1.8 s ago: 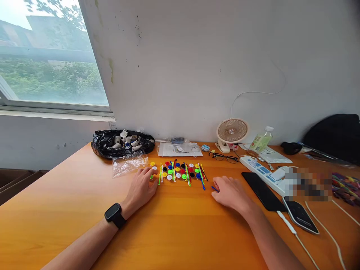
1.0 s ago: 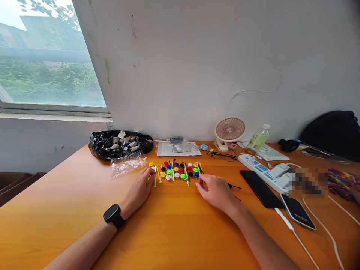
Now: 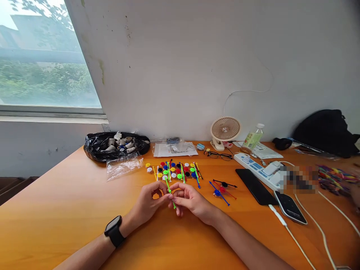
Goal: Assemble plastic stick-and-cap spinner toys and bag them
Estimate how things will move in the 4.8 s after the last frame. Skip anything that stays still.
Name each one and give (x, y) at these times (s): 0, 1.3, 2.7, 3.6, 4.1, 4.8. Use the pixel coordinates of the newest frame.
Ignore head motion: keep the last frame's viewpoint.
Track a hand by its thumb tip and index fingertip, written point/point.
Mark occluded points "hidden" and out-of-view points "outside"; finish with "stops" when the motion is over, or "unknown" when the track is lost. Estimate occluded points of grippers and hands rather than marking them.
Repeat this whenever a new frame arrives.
green plastic arrow stick: (170, 194) (166, 189) (168, 196) (173, 199) (167, 184) (168, 186)
green round cap: (169, 191) (168, 193) (168, 195) (171, 197) (166, 184) (168, 187)
left hand: (172, 194)/(166, 198) (164, 183)/(164, 186) (171, 198)/(171, 195) (171, 196)/(173, 191) (165, 185)/(166, 182) (167, 188)/(169, 185)
right hand: (171, 198)/(170, 192) (175, 192)/(176, 191) (179, 196)/(174, 200) (180, 188)/(176, 181) (185, 184)/(191, 211) (179, 189)/(175, 193)

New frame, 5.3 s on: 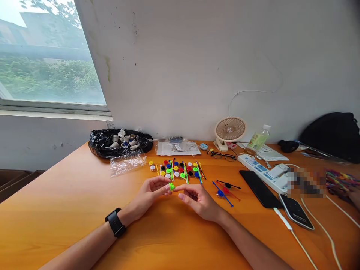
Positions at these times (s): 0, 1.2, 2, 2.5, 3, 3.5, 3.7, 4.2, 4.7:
green plastic arrow stick: (172, 186) (177, 190) (195, 201) (211, 196) (223, 197) (225, 195) (226, 195) (230, 191) (230, 191)
green round cap: (172, 187) (175, 193) (196, 202) hidden hidden hidden hidden hidden hidden
blue spinner toy: (221, 194) (221, 194) (218, 190) (217, 189) (236, 211) (235, 206) (234, 204) (233, 198) (233, 198)
left hand: (171, 187)/(172, 183) (175, 195)/(175, 190) (159, 179)/(163, 174) (156, 179)/(160, 171) (156, 179)/(160, 169) (153, 174)/(157, 169) (152, 173)/(156, 172) (157, 177)/(156, 177) (158, 179)/(156, 182)
right hand: (179, 194)/(174, 194) (177, 194)/(178, 193) (200, 204)/(206, 205) (212, 190)/(213, 174) (223, 189)/(219, 180) (202, 179)/(202, 176) (197, 183)/(196, 182) (193, 187)/(193, 187) (192, 189)/(193, 189)

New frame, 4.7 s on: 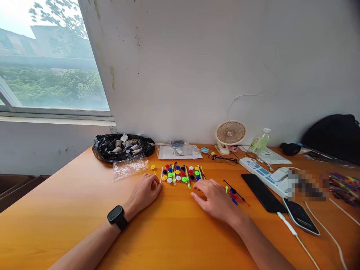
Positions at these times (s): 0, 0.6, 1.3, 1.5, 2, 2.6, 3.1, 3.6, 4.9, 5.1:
white plastic arrow stick: (161, 175) (158, 172) (154, 174) (150, 169) hidden hidden (190, 183) (179, 189) (183, 196) (183, 196)
yellow plastic arrow stick: (154, 174) (153, 182) stops
left hand: (160, 183)/(158, 186) (157, 181)/(156, 184) (155, 178)/(156, 170) (153, 179)/(156, 175) (158, 178)/(160, 180) (177, 203)/(184, 201) (184, 199)/(185, 193) (183, 198)/(183, 193) (181, 201)/(185, 193) (183, 198)/(186, 195)
right hand: (194, 192)/(194, 193) (194, 194)/(194, 195) (193, 196)/(194, 196) (194, 196)/(195, 197) (192, 198)/(188, 189) (181, 201)/(174, 196) (194, 185)/(191, 180) (185, 195)/(184, 194) (190, 196)/(187, 201) (191, 195)/(186, 198)

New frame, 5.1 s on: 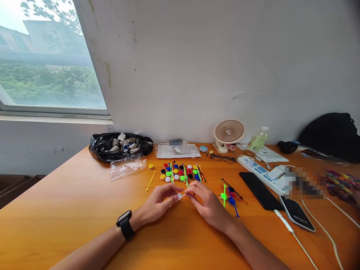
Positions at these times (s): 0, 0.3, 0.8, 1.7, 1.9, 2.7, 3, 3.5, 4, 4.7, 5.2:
white plastic arrow stick: (181, 195) (182, 196) (181, 197) (182, 196) (182, 196) (183, 198) (188, 196) (215, 195) hidden hidden hidden
white round cap: (179, 196) (180, 194) (179, 193) (181, 195) (182, 196) (182, 197) (187, 196) hidden hidden hidden hidden
yellow plastic arrow stick: (151, 181) (151, 181) (151, 181) (151, 181) (151, 181) (151, 181) (151, 181) (152, 174) (152, 171) hidden hidden
yellow round cap: (151, 166) (151, 166) (151, 166) (151, 166) (151, 166) (151, 166) (151, 166) (151, 166) (151, 166) (151, 166) (154, 183)
left hand: (181, 197)/(184, 194) (180, 196)/(180, 193) (180, 195)/(180, 191) (181, 199)/(181, 194) (181, 200)/(182, 195) (182, 201)/(183, 196) (180, 197)/(179, 192) (152, 177)/(149, 182) (150, 174)/(149, 177) (146, 171)/(149, 172) (147, 175)/(149, 179)
right hand: (189, 194)/(184, 197) (191, 193)/(187, 178) (192, 195)/(204, 215) (185, 197)/(185, 200) (186, 197)/(185, 199) (185, 198)/(184, 197) (189, 191)/(189, 195) (216, 182)/(217, 176) (208, 179)/(212, 177) (205, 179)/(209, 181) (202, 181)/(207, 186)

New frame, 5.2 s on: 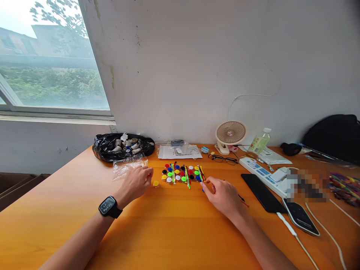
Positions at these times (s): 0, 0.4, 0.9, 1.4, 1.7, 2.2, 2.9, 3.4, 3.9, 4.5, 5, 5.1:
yellow plastic arrow stick: hidden (178, 196) (185, 189) (192, 182) (179, 189) (175, 198) (179, 202) (183, 198) (181, 193) (182, 194) (182, 192) (182, 196)
yellow round cap: (156, 183) (182, 201) (182, 201) (182, 202) (178, 196) (178, 196) (181, 196) (181, 194) stops
left hand: (148, 175)/(150, 179) (171, 195)/(177, 197) (178, 199)/(182, 199) (186, 207)/(189, 200) (184, 201)/(181, 195) (183, 199)/(182, 195) (181, 197)/(183, 194) (181, 199)/(179, 194) stops
right hand: (203, 182)/(208, 187) (187, 206)/(183, 199) (183, 197)/(182, 201) (194, 182)/(192, 184) (188, 191)/(187, 196) (185, 199)/(184, 203) (189, 196)/(184, 199) (191, 197)/(189, 177) (197, 189)/(199, 206) (189, 196)/(186, 198) stops

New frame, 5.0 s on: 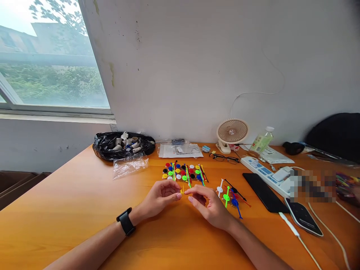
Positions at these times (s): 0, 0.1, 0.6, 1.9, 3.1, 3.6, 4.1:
yellow plastic arrow stick: (183, 192) (183, 196) (183, 194) (171, 180) (163, 181) (167, 184) (175, 188)
yellow round cap: (182, 191) (181, 191) (181, 191) (171, 180) (167, 179) (169, 180) (173, 186)
left hand: (181, 197)/(181, 192) (181, 197)/(181, 191) (181, 195)/(180, 190) (169, 178)/(171, 177) (166, 175)/(167, 179) (167, 176)/(168, 180) (173, 183)/(175, 182)
right hand: (190, 197)/(185, 197) (190, 197)/(185, 197) (192, 194)/(187, 183) (195, 189)/(197, 209) unknown

